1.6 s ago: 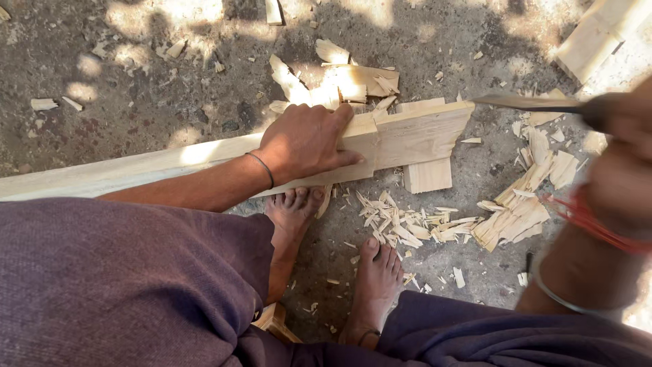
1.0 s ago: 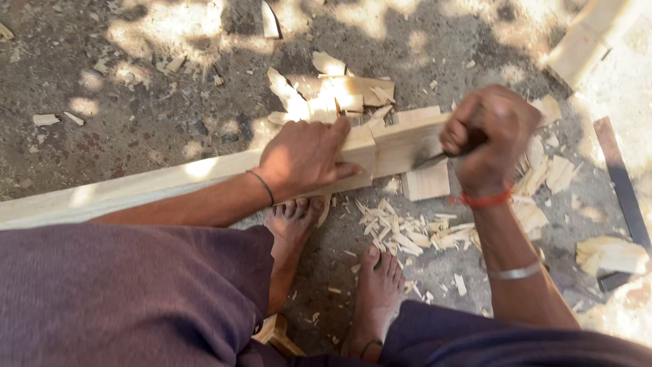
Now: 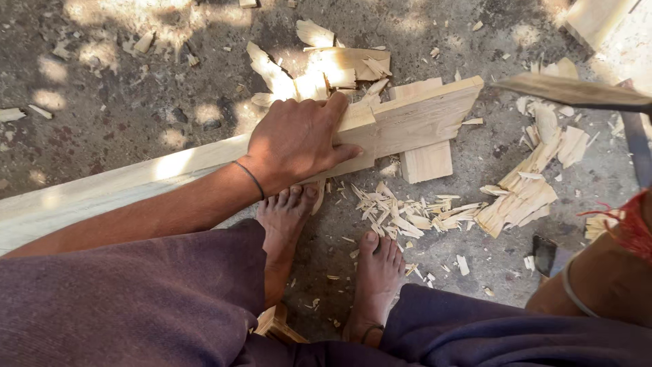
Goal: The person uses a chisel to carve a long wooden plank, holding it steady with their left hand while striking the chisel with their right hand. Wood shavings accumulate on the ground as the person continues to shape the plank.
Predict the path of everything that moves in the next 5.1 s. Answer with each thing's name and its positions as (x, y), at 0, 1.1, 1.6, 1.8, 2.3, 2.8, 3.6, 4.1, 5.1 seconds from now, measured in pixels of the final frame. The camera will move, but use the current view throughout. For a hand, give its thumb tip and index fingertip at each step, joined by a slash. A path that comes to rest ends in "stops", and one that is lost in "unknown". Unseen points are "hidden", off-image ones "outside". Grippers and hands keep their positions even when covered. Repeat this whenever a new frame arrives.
wooden-handled chisel: (627, 101) (492, 111) (503, 112) (585, 105) (488, 109) (490, 107) (482, 113) (482, 110) (507, 112)
left hand: (359, 151)/(326, 121) (358, 147)/(328, 108) (358, 146)/(326, 113) (357, 147)/(325, 114) (362, 144)/(328, 112) (359, 148)/(328, 103) (361, 145)/(328, 110) (360, 144)/(327, 97) (360, 141)/(320, 110)
right hand: outside/(599, 138) (596, 90)/(557, 88) (614, 101)/(568, 101) (648, 130)/(592, 131) (614, 101)/(562, 100) (613, 80)/(558, 82) (621, 89)/(559, 90) (616, 76)/(552, 79) (640, 92)/(564, 101)

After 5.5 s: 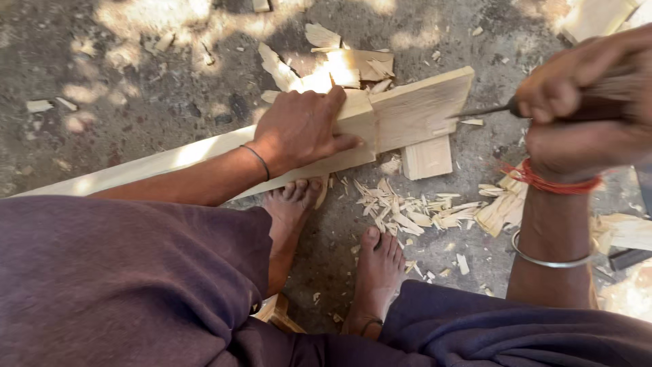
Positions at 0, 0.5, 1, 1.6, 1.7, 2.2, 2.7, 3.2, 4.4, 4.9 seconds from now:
wooden-handled chisel: (512, 107) (580, 94) (588, 95) (499, 96) (499, 96) (543, 87) (597, 79) hidden hidden hidden
long wooden plank: (227, 144) (230, 146) (232, 146) (251, 144) (249, 146) (244, 147) (241, 145) stops
left hand: (360, 139)/(327, 109) (361, 141)/(328, 114) (362, 141)/(333, 112) (380, 140)/(350, 112) (379, 139)/(348, 112) (377, 137)/(345, 115) (375, 142)/(345, 112) (376, 141)/(342, 115) (374, 136)/(341, 110) (374, 136)/(342, 110)
right hand: (635, 83)/(559, 95) outside/(568, 118) outside/(568, 120) outside/(560, 77) (650, 63)/(561, 78) outside/(573, 83) outside/(584, 93) unknown

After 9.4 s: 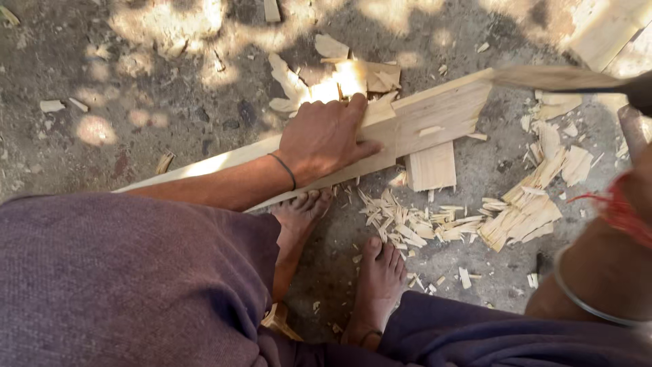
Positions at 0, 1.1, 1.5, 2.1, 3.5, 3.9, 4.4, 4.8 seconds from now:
wooden-handled chisel: hidden hidden hidden (497, 121) (466, 129) (568, 88) (529, 93) (557, 93)
long wooden plank: (252, 152) (251, 149) (250, 150) (249, 149) (259, 155) stops
left hand: (379, 149)/(349, 120) (383, 144)/(350, 118) (379, 145)/(346, 117) (379, 143)/(345, 120) (386, 147)/(356, 119) (393, 144)/(363, 116) (388, 144)/(357, 112) (387, 145)/(356, 116)

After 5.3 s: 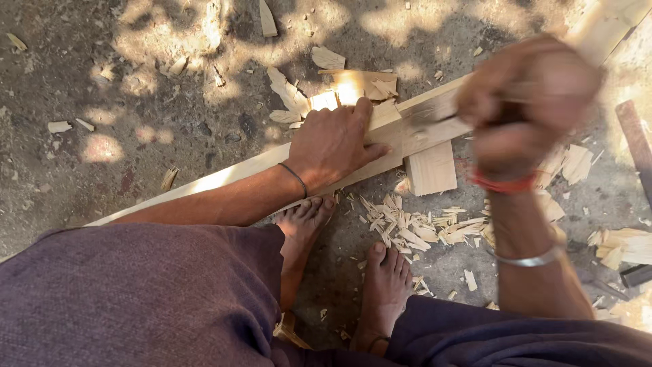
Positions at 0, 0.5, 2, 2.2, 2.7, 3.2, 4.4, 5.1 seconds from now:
wooden-handled chisel: (458, 114) (459, 117) (537, 101) (457, 125) (454, 134) (494, 121) (464, 106) (489, 108)
right hand: (573, 89)/(514, 101) (572, 83)/(512, 93) (637, 89)/(556, 109) (570, 87)/(508, 98) (570, 94)/(508, 104) (620, 94)/(545, 109) (572, 73)/(518, 88) (578, 103)/(522, 121)

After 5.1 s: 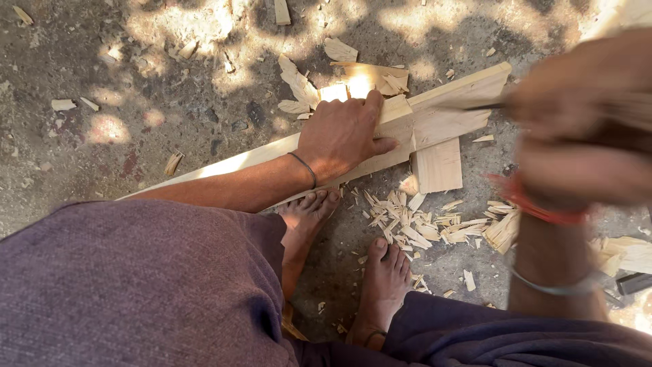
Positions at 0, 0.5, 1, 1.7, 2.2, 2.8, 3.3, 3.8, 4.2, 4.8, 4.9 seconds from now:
wooden-handled chisel: (505, 105) (453, 115) (440, 137) (511, 106) (443, 125) (476, 115) (516, 107) (547, 107) (489, 117) (481, 115) (454, 125)
right hand: (599, 103)/(538, 120) (554, 79)/(505, 99) (506, 102)/(471, 114) (627, 101)/(544, 113) (529, 79)/(479, 95) (575, 83)/(526, 99) (595, 93)/(539, 113) (594, 118)/(531, 122) (581, 103)/(518, 98) (562, 103)/(511, 110) (542, 86)/(498, 98)

